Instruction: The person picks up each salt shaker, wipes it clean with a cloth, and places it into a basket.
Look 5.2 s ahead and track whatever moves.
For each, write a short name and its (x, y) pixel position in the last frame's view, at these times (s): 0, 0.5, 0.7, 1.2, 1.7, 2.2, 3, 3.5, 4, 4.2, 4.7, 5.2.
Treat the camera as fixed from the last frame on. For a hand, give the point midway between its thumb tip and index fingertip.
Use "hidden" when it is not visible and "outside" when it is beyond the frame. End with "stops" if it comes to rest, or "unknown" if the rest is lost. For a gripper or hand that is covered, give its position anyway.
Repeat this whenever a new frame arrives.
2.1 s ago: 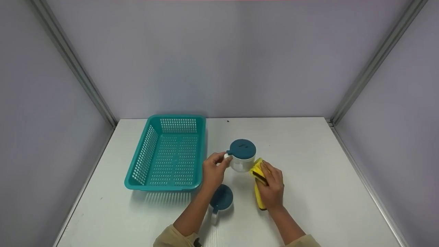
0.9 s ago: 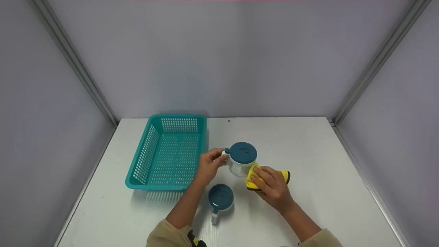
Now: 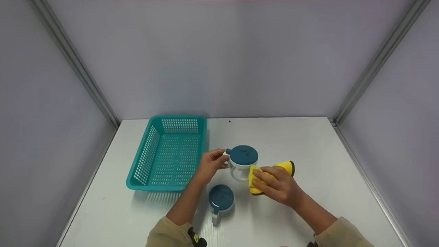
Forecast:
yellow cloth with black trim: (268, 176) (266, 175) (265, 177) (263, 181) (265, 177) (263, 178) (267, 179) (276, 170) (273, 164) (274, 163) (273, 164) (276, 169)
right hand: (253, 185) (251, 184) (250, 186) (250, 191) (250, 185) (249, 187) (254, 187) (263, 174) (265, 165) (265, 163) (264, 161) (262, 159)

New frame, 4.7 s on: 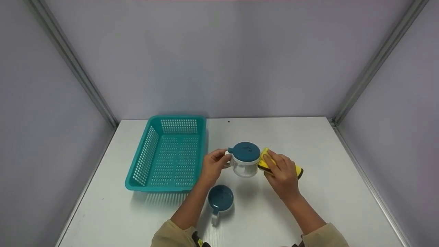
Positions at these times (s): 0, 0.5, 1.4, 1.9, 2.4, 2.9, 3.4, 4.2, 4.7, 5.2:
yellow cloth with black trim: (273, 164) (276, 169) (278, 168) (281, 168) (281, 161) (280, 160) (278, 168) (270, 173) (267, 173) (263, 176)
right hand: (263, 161) (262, 159) (261, 154) (261, 157) (262, 152) (259, 152) (257, 157) (264, 154) (267, 152) (264, 159)

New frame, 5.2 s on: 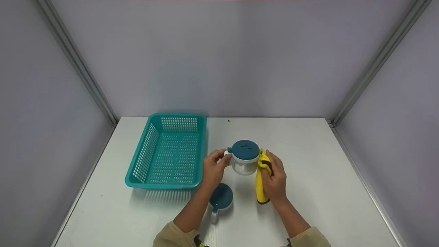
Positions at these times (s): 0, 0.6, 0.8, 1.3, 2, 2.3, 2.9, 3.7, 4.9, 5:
yellow cloth with black trim: (262, 175) (260, 176) (261, 175) (263, 177) (264, 167) (262, 166) (262, 169) (256, 174) (259, 166) (258, 166)
right hand: (264, 159) (263, 166) (262, 169) (268, 167) (269, 157) (263, 160) (251, 168) (240, 176) (251, 165) (248, 166)

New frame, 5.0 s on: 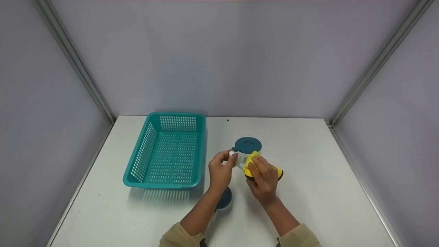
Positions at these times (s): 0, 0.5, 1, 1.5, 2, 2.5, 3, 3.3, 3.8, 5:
glass salt shaker with blue lid: (247, 152) (249, 153) (249, 155) (247, 155) (244, 157) (246, 165) stops
yellow cloth with black trim: (257, 167) (252, 172) (253, 173) (258, 169) (259, 165) (260, 170) (260, 165) (265, 162) (269, 162) (259, 164)
left hand: (235, 152) (235, 153) (236, 154) (234, 155) (234, 158) (237, 159) (237, 159) stops
right hand: (248, 166) (238, 173) (240, 173) (251, 168) (249, 158) (240, 154) (243, 144) (250, 141) (260, 140) (260, 154)

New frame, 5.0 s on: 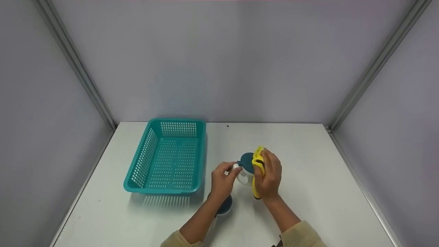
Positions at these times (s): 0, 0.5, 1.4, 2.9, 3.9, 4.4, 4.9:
glass salt shaker with blue lid: (248, 168) (246, 168) (250, 175) (247, 177) (245, 172) (243, 166) (247, 158)
yellow cloth with black trim: (259, 169) (259, 167) (265, 171) (262, 173) (266, 163) (265, 160) (262, 159)
right hand: (259, 158) (246, 163) (243, 157) (247, 158) (240, 165) (239, 164) (256, 161)

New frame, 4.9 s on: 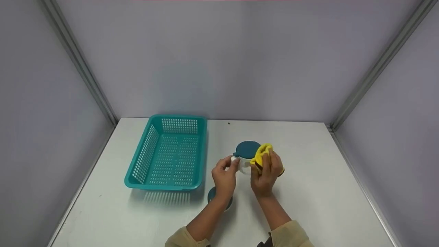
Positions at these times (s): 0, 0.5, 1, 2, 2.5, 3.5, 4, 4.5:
yellow cloth with black trim: (263, 157) (263, 169) (264, 171) (260, 182) (256, 184) (250, 180) (255, 178) (258, 171)
right hand: (257, 159) (276, 157) (271, 160) (272, 158) (257, 159) (267, 160) (267, 158) (261, 159)

